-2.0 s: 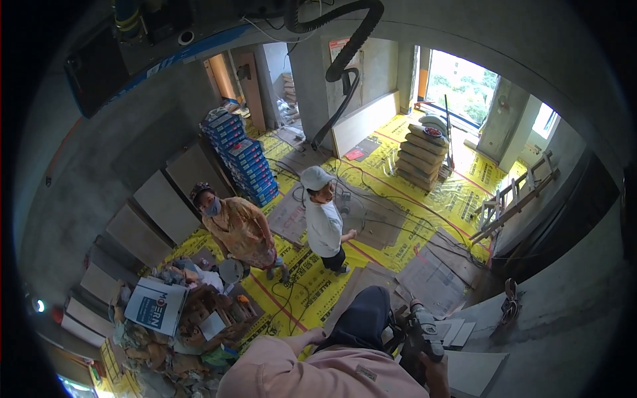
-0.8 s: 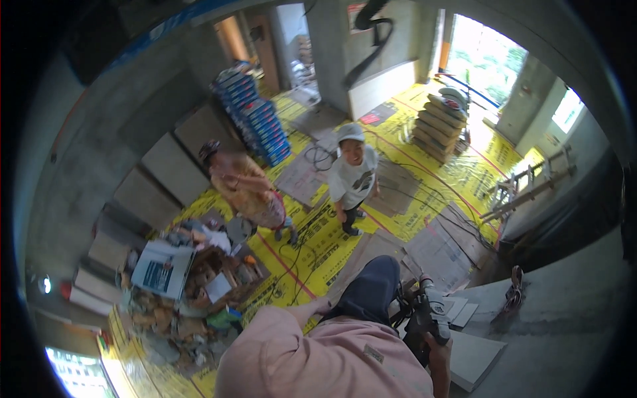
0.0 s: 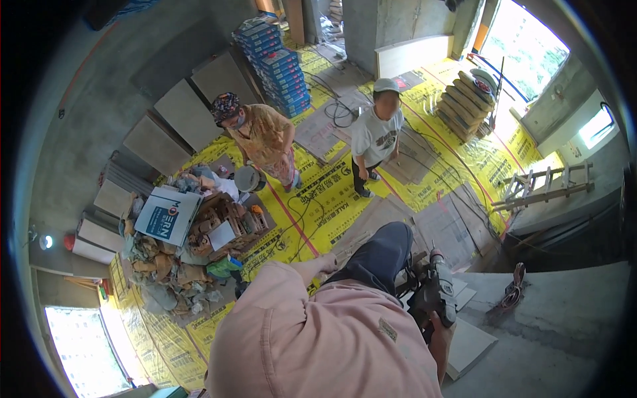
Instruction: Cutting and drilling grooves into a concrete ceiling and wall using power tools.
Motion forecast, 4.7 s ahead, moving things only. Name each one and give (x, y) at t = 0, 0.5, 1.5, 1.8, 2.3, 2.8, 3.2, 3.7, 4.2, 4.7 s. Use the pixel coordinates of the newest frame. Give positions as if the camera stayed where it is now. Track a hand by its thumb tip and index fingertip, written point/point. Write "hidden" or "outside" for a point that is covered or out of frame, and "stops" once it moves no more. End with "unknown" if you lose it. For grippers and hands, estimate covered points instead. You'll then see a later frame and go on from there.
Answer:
left hand: (340, 269)/(335, 267) (334, 271)/(331, 268) (326, 267)/(323, 263) (327, 268)/(324, 264) (326, 270)/(323, 267) (326, 271)/(323, 267) (326, 267)/(326, 263) (325, 267)/(325, 261) (325, 270)/(326, 265) (326, 253)/(326, 250)

